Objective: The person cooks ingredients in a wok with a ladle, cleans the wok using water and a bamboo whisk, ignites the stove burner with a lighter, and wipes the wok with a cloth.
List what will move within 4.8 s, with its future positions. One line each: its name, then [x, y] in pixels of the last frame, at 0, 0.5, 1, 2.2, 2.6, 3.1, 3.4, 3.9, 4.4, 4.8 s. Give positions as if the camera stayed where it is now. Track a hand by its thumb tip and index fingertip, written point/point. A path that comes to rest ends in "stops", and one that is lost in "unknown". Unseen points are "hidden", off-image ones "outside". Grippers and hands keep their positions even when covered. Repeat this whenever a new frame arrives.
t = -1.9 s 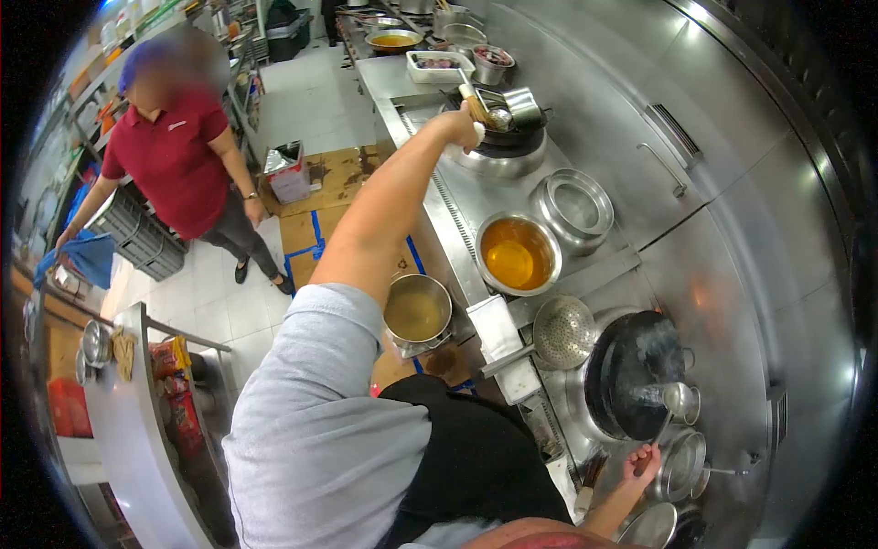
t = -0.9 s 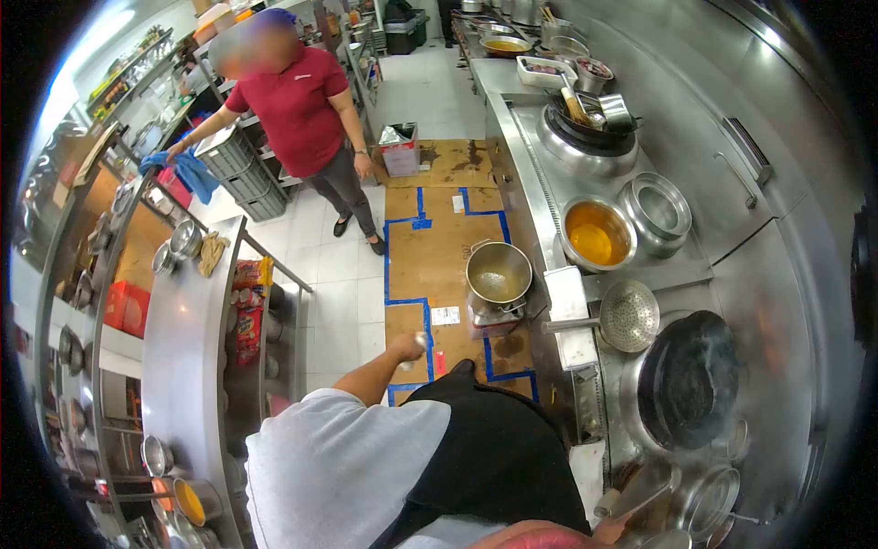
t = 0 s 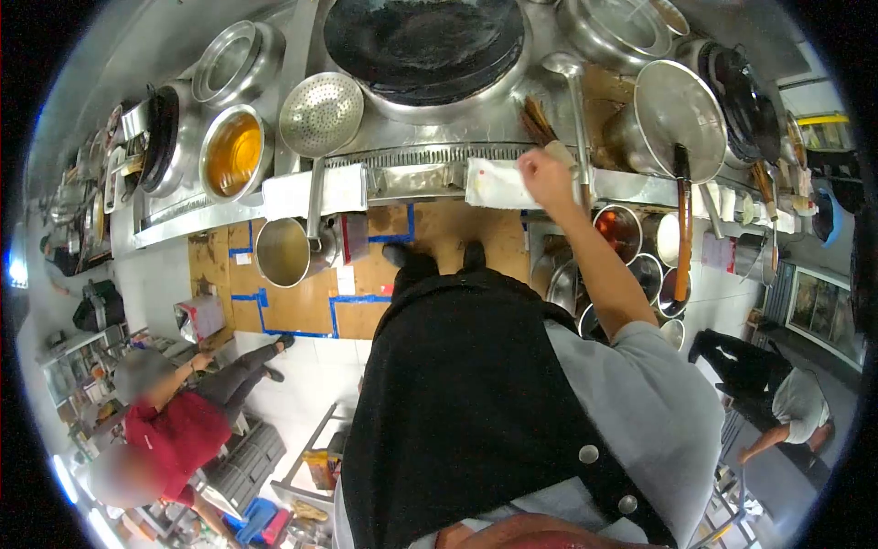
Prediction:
white cloth: [360, 353] [343, 344] [322, 345] [400, 415] [394, 421] [376, 444] [339, 446] [304, 438] [269, 421] [254, 418]
left hand: [379, 362]/[373, 361] [350, 345]/[346, 345] [332, 352]/[327, 351] [410, 413]/[409, 417] [407, 419]/[405, 422] [380, 441]/[381, 443] [345, 442]/[344, 441] [304, 434]/[308, 433] [268, 418]/[271, 417] [254, 416]/[256, 414]
right hand: [518, 173]/[520, 167] [500, 189]/[491, 184] [502, 198]/[494, 192] [487, 192]/[475, 195] [442, 208]/[438, 214] [369, 312]/[375, 310] [337, 372]/[349, 365] [276, 336]/[284, 329] [220, 329]/[226, 324] [229, 342]/[231, 334]

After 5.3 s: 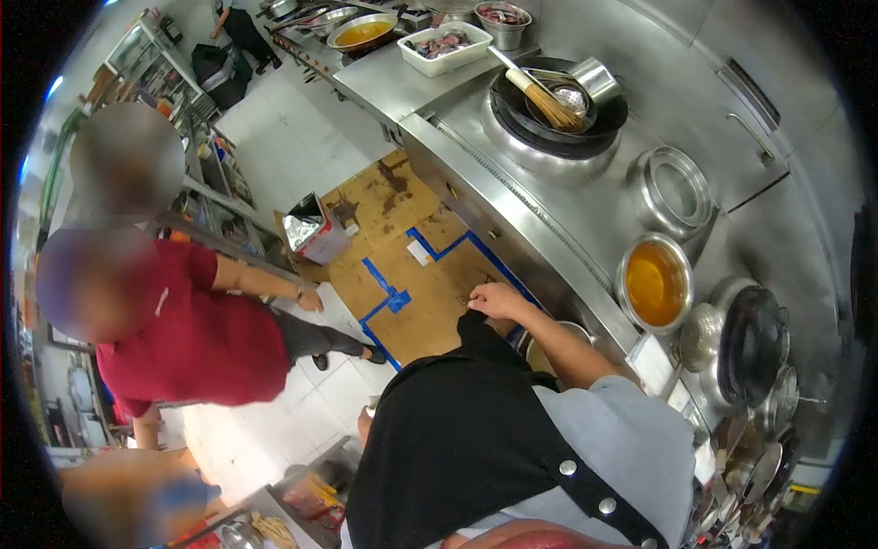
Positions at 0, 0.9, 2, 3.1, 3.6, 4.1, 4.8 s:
white cloth: [372, 406] [408, 164] [501, 106] [456, 75] [470, 59] [492, 73] [495, 70]
small steel pot: [593, 81] [593, 81] [583, 56] [584, 209] [583, 192] stops
bamboo whisk: [545, 102] [545, 102] [545, 102] [545, 102] [554, 107] [567, 130] [575, 218]
left hand: [383, 408]/[376, 406] [417, 158]/[417, 160] [503, 102]/[498, 106] [462, 78]/[461, 76] [480, 56]/[483, 66] [506, 67]/[510, 83] [501, 70]/[501, 80]
right hand: [470, 306]/[473, 298] [610, 67]/[621, 67] [596, 66]/[598, 38] [604, 210]/[618, 221] [533, 76]/[557, 88] [542, 92]/[576, 105] [566, 189]/[586, 207]

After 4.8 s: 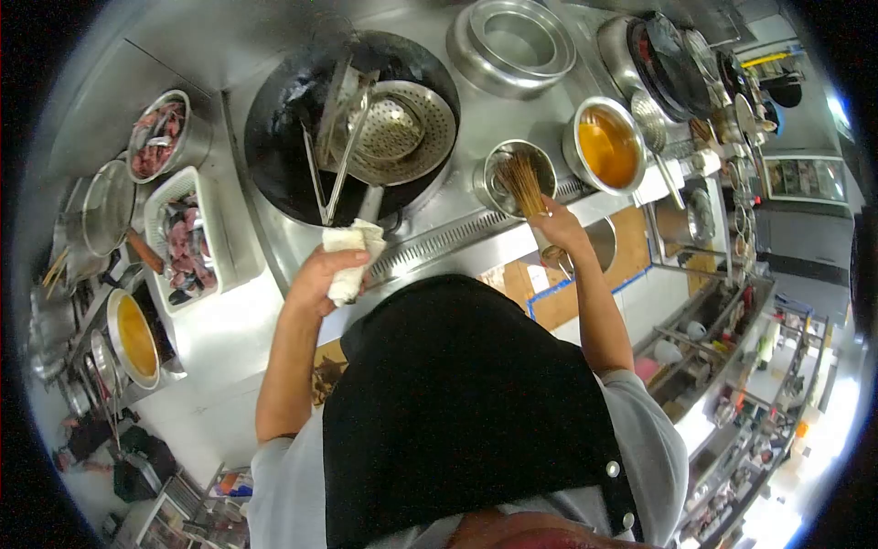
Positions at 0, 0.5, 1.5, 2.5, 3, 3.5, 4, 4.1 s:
white cloth: [350, 257] [400, 267] [351, 273] [479, 173] [467, 231] [305, 418] [315, 385] [317, 380]
small steel pot: [516, 178] [513, 174] [428, 5] [416, 14] stops
bamboo whisk: [530, 200] [414, 21] stops
perforated skimmer with nested strainer: [398, 133] [411, 119] [384, 138] [496, 73] [475, 71] [222, 280] [302, 277] [307, 274]
steel tongs: [333, 165] [333, 165] [333, 165] [333, 165] [333, 165] [333, 165] [335, 134] [334, 134]
left hand: [363, 252]/[367, 248] [412, 266]/[416, 249] [365, 286]/[363, 257] [496, 180]/[493, 175] [488, 241]/[474, 216] [317, 414]/[303, 393] [325, 394]/[323, 376] [327, 390]/[327, 374]
right hand: [532, 217]/[543, 195] [551, 178]/[559, 181] [453, 15]/[450, 22] [564, 174]/[561, 171] [546, 199]/[542, 196] [370, 148]/[372, 151] [324, 140]/[336, 146] [320, 137]/[339, 140]

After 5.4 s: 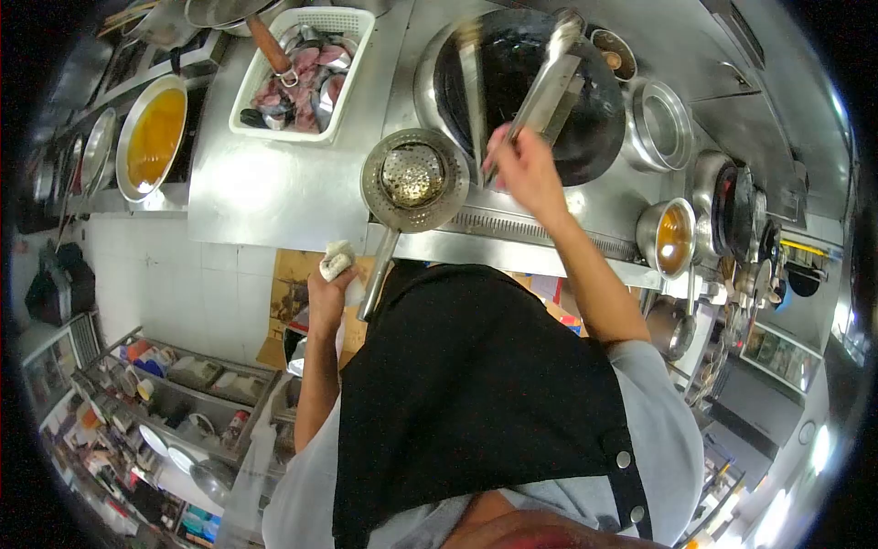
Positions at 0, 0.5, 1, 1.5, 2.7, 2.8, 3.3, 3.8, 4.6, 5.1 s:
white cloth: [338, 262] [386, 233] [408, 180] [492, 162] [536, 60] [505, 77] hidden hidden [424, 314] [453, 291]
steel tongs: [505, 107] [389, 193] [406, 128] [462, 87] [657, 158] [620, 174] [608, 197] [607, 207] stops
narrow metal tray: [553, 102] [553, 102] [553, 102] [553, 102] [529, 81] [493, 85] [432, 214] [495, 276] [503, 254] [509, 253]
left hand: [356, 268]/[349, 254] [404, 232]/[399, 218] [430, 182]/[414, 162] [516, 181]/[508, 145] [552, 80]/[541, 72] [524, 90]/[515, 85] [463, 219]/[485, 235] [498, 270]/[514, 293] [437, 310]/[437, 305] [468, 283]/[463, 276]
right hand: [496, 137]/[496, 139] [411, 223]/[408, 224] [432, 184]/[425, 155] [511, 187]/[490, 139] [668, 185]/[660, 185] [642, 198]/[642, 205] [618, 218]/[633, 208] [554, 299]/[556, 280] [549, 284]/[547, 267] [553, 313]/[554, 298]

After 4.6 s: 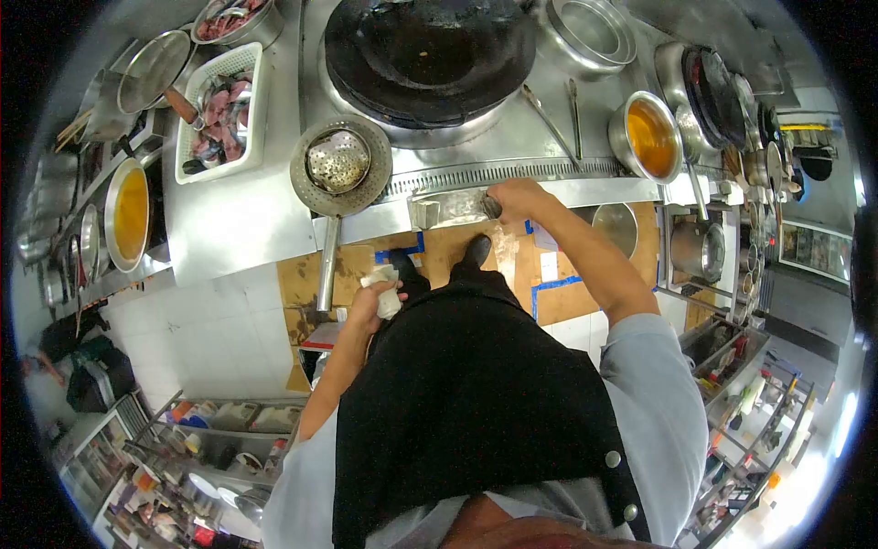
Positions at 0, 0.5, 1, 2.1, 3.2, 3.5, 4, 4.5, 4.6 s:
white cloth: [383, 290] [380, 252] [434, 126] [398, 295] [461, 280] [529, 236] [625, 309] [658, 371] [663, 373]
left hand: [394, 282]/[396, 278] [391, 239]/[389, 234] [441, 109]/[438, 111] [410, 295]/[392, 293] [476, 284]/[466, 274] [538, 252]/[520, 223] [621, 324]/[625, 312] [652, 383]/[655, 372] [656, 382]/[660, 374]
right hand: [506, 219]/[499, 202] [522, 250]/[523, 235] [583, 174]/[582, 173] [529, 194]/[533, 176] [569, 312]/[572, 293] [559, 328]/[565, 316] [563, 387]/[549, 394] [604, 415]/[596, 415] [617, 412]/[609, 411]

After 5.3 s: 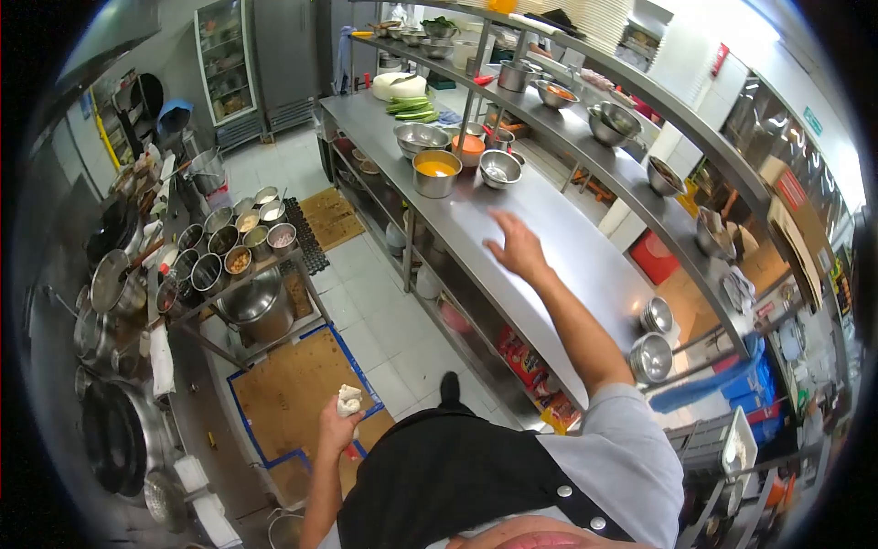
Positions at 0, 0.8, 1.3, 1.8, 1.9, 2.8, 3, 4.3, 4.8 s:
white cloth: [350, 401] [399, 490] [428, 531] outside outside outside outside hidden hidden
red long-neck lighter: [481, 81] [430, 213] [382, 350] outside outside outside outside hidden hidden
left hand: [362, 413]/[352, 402] [403, 461]/[398, 467] [438, 531]/[428, 538] outside outside outside outside outside unknown
right hand: [489, 243]/[492, 212] [476, 78]/[477, 79] [395, 337]/[378, 330] outside outside outside outside unknown

